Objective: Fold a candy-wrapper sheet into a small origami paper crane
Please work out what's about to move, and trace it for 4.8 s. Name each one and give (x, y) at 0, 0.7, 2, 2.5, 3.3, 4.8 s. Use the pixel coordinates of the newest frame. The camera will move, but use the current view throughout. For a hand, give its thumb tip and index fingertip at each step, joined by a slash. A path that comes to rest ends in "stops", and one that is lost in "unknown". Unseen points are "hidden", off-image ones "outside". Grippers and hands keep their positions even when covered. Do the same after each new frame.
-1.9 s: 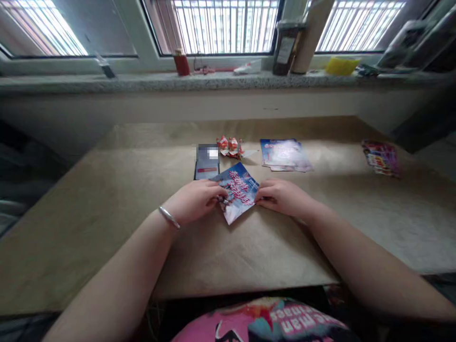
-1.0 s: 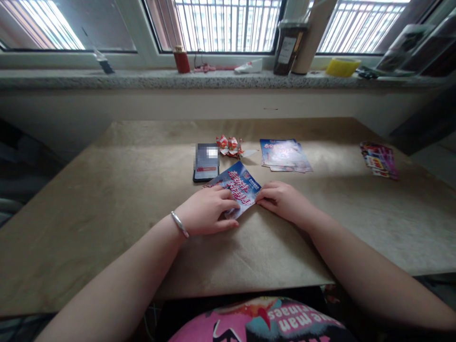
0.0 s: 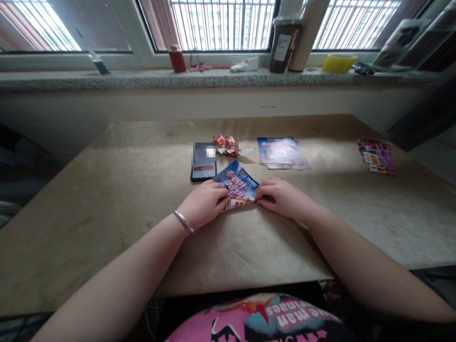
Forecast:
left hand: (230, 199)/(225, 204) (228, 195)/(223, 199) (228, 199)/(230, 197) (230, 203)/(231, 199) (229, 203)/(228, 200) (234, 204)/(238, 199)
right hand: (259, 201)/(256, 203) (254, 206)/(241, 200) (251, 199)/(239, 196) (251, 198)/(239, 196) (251, 197)/(243, 197) (260, 195)/(254, 199)

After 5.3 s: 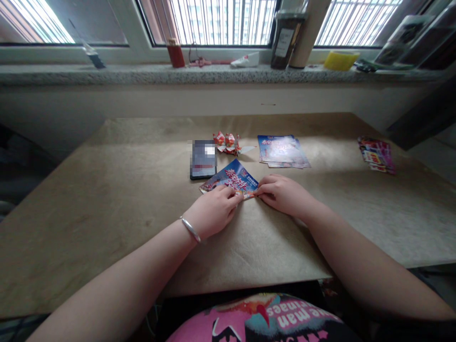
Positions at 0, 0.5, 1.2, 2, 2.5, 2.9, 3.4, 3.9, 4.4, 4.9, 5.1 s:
right hand: (261, 195)/(255, 198) (253, 199)/(248, 202) (251, 199)/(246, 203) (260, 196)/(255, 201) (266, 194)/(261, 198) (270, 193)/(265, 198) (276, 192)/(271, 198) (280, 191)/(275, 196) (257, 200)/(252, 203) (253, 199)/(247, 203) (253, 199)/(248, 203)

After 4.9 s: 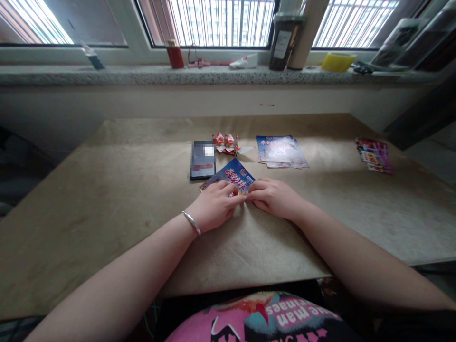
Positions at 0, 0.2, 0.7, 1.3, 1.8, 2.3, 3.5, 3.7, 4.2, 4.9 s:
left hand: (234, 204)/(244, 201) (234, 204)/(244, 201) (232, 203)/(235, 204) (229, 204)/(231, 206) (223, 207)/(224, 209) (219, 209)/(219, 213) (232, 208)/(234, 206) (228, 208)/(227, 209) (222, 213)/(219, 213) (224, 209)/(226, 201)
right hand: (252, 199)/(247, 203) (252, 199)/(247, 203) (253, 199)/(247, 203) (253, 199)/(248, 203) (254, 199)/(248, 203) (256, 199)/(251, 203) (256, 199)/(251, 203) (256, 199)/(251, 203) (257, 199)/(252, 203) (269, 196)/(266, 201)

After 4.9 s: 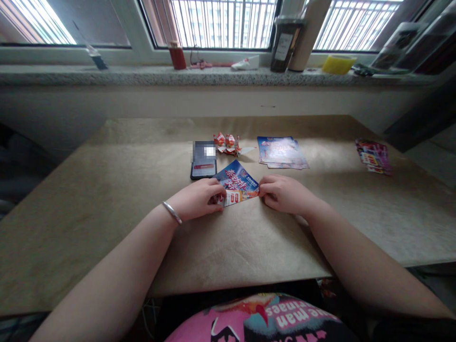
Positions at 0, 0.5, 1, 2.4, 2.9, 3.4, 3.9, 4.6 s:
blue printed paper sheet: (235, 185) (237, 185) (247, 186) (252, 197) (247, 181) (246, 182) (247, 185) (255, 183)
left hand: (222, 208)/(225, 201) (226, 204)/(231, 196) (233, 203)/(243, 199) (226, 195)/(233, 194) (233, 202)/(238, 194) (229, 201)/(233, 193) (226, 200)/(232, 197) (232, 201)/(242, 188)
right hand: (267, 196)/(264, 201) (271, 190)/(267, 192) (266, 188)/(259, 189) (263, 184)/(256, 186) (260, 185)/(256, 175) (262, 195)/(253, 178) (260, 197)/(256, 196) (265, 183)/(267, 189)

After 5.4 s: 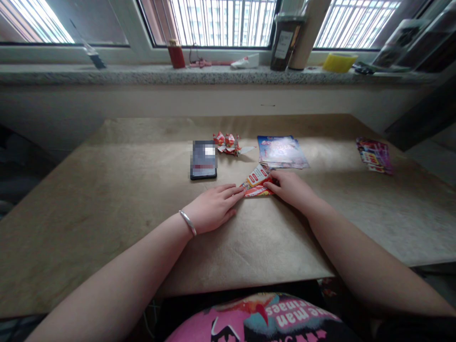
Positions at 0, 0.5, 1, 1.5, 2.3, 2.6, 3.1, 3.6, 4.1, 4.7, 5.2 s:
left hand: (235, 211)/(246, 193) (236, 214)/(247, 195) (236, 213)/(248, 197) (234, 211)/(245, 201) (235, 207)/(239, 204) (236, 207)/(237, 205) (229, 205)/(230, 208) (233, 206)/(243, 201) (236, 203)/(238, 202) (230, 203)/(236, 204) (230, 205)/(234, 205)
right hand: (266, 184)/(268, 187) (267, 182)/(265, 172) (249, 194)/(248, 192) (250, 190)/(254, 191) stops

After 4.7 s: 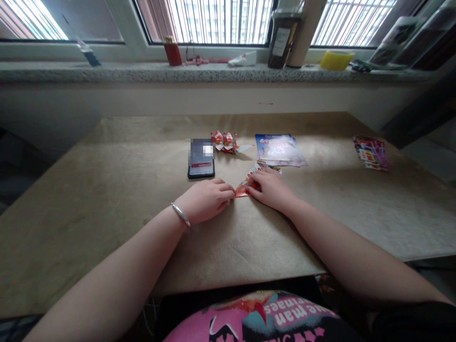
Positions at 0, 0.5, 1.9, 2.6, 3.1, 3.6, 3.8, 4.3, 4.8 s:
right hand: (248, 188)/(252, 189) (248, 188)/(252, 188) (245, 196)/(243, 198) (250, 198)/(246, 201) (242, 200)/(238, 199) (247, 197)/(246, 200) (251, 197)/(248, 200) (241, 198)/(241, 200) (244, 197)/(244, 199)

